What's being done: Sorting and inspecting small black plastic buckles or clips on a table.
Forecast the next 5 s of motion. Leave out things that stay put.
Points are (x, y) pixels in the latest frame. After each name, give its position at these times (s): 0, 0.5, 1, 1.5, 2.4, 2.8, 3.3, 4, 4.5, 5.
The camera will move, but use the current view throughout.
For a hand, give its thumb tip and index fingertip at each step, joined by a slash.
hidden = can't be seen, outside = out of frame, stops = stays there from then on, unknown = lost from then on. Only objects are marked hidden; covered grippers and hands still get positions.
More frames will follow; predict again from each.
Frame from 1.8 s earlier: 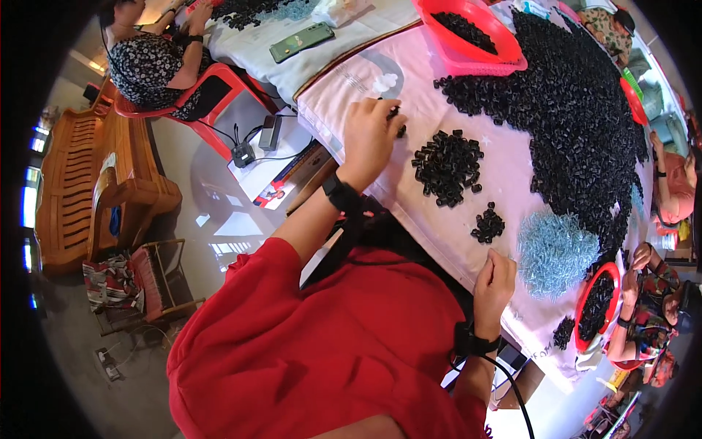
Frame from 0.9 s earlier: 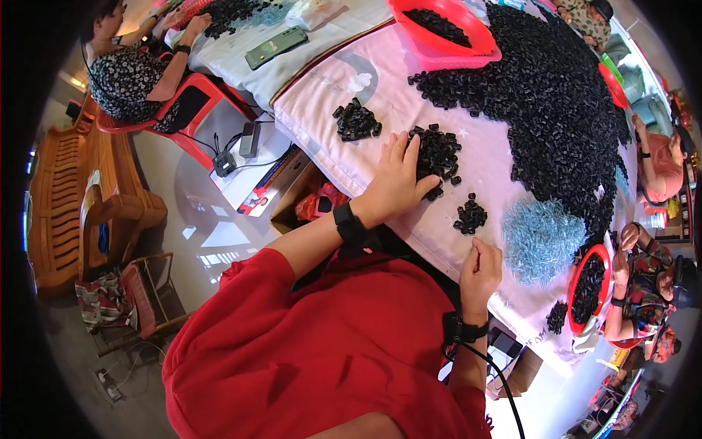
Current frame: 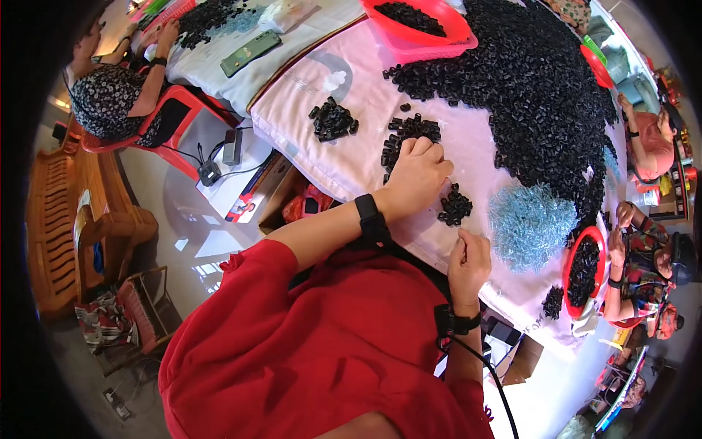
black plastic clip body: hidden hidden (456, 233) (455, 235) (451, 246) (451, 246) (460, 245) (463, 250) (465, 253) (465, 256)
left hand: (445, 179)/(447, 173) (444, 178)/(443, 173) (453, 232)/(457, 233) (452, 237)/(457, 239) (447, 249)/(452, 251) (446, 249)/(451, 251) (456, 247)/(462, 250) (457, 254)/(461, 252) (460, 257)/(463, 260) (462, 257)/(463, 262)

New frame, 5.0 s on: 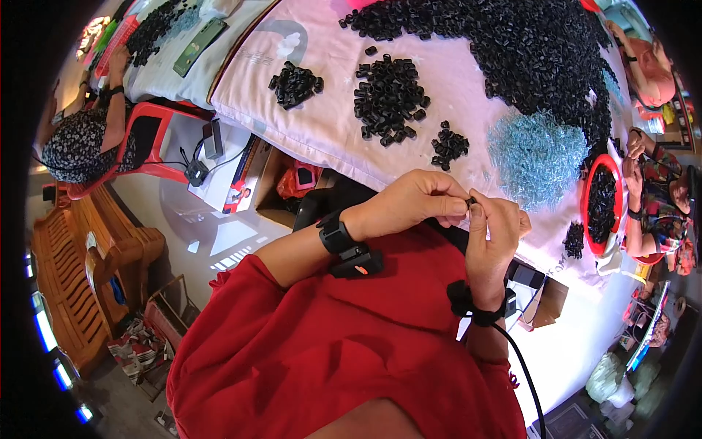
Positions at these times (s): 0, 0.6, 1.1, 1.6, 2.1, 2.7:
black plastic clip body: (468, 203) (466, 206) (463, 207) (465, 200) (457, 197) (456, 193)
small black plastic clip lever: (473, 200) (469, 203) (465, 202) (472, 191) (464, 188) (464, 184)
left hand: (465, 205)/(468, 210) (462, 205)/(463, 212) (460, 204)/(464, 209) (463, 187)/(468, 207) (458, 183)/(460, 207) (467, 165)/(458, 193)
right hand: (473, 207)/(473, 193) (455, 219)/(470, 198) (452, 217)/(471, 196) (452, 202)/(476, 179) (448, 203)/(468, 193) (454, 188)/(473, 170)

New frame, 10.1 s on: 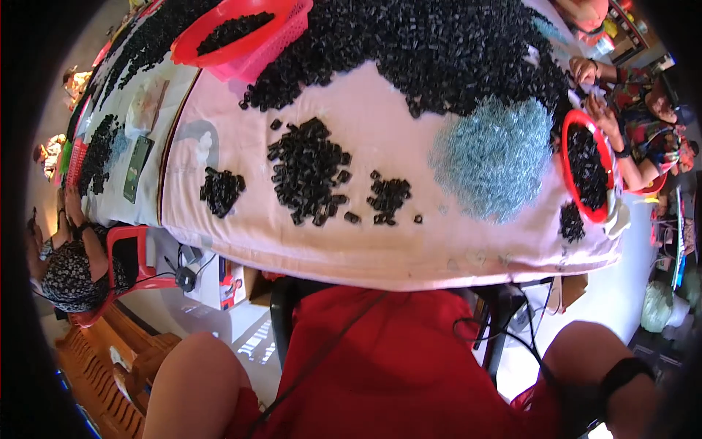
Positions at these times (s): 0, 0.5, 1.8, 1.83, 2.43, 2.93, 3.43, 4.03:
black plastic clip body: (352, 217) (352, 217) (357, 219) (357, 219) (396, 250) (408, 277) (408, 280) (408, 284)
left hand: (119, 363)/(97, 353) (254, 261)/(258, 229) (354, 228)/(351, 220) (354, 228)/(351, 220) (385, 254)/(398, 251) (396, 279)/(412, 272) (395, 281)/(411, 273) (397, 291)/(414, 282)

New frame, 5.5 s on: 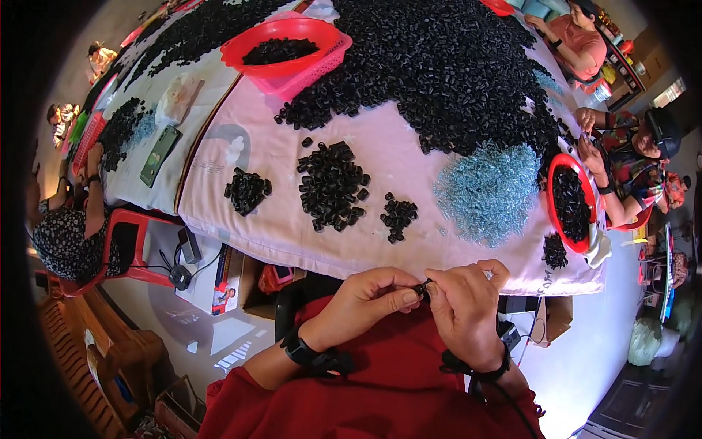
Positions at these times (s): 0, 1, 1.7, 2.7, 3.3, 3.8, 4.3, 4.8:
small black plastic clip lever: (428, 284) (418, 273) hidden (414, 270) (421, 277) (419, 278) (417, 280) (408, 241)
left hand: (410, 294)/(420, 288) (410, 283)/(419, 280) (406, 275)/(416, 280) (408, 269)/(413, 288) (417, 276)/(424, 293) (414, 279)/(417, 288) (409, 275)/(418, 298) (408, 271)/(419, 288)
right hand: (432, 288)/(432, 274) (424, 282)/(422, 269) (405, 293)/(415, 264) (408, 287)/(420, 268) (413, 295)/(421, 275) (410, 294)/(425, 274) (409, 299)/(424, 289) (412, 283)/(415, 269)

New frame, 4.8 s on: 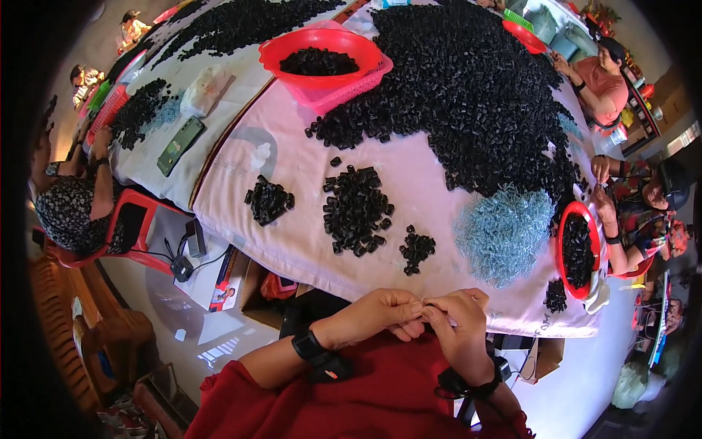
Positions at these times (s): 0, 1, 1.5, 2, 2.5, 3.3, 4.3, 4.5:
black plastic clip body: hidden hidden (421, 272) (434, 252) (440, 259) (441, 263) (433, 279) (434, 282)
small black plastic clip lever: (426, 277) (416, 215) stops
small black plastic clip lever: hidden hidden hidden (460, 247) (448, 251) (446, 257) (439, 269) (439, 272)
left hand: (420, 304)/(427, 320) (415, 307)/(429, 313) (412, 265)/(430, 275) (428, 249)/(443, 255) (434, 254)/(441, 263) (434, 260)/(440, 273) (429, 265)/(433, 287) (428, 268)/(432, 290)
right hand: (422, 316)/(428, 302) (415, 226)/(421, 232) (414, 226)/(423, 231) (464, 250)/(458, 237) (451, 258)/(450, 241) (445, 269)/(446, 250) (432, 284)/(447, 271) (429, 284)/(447, 282)

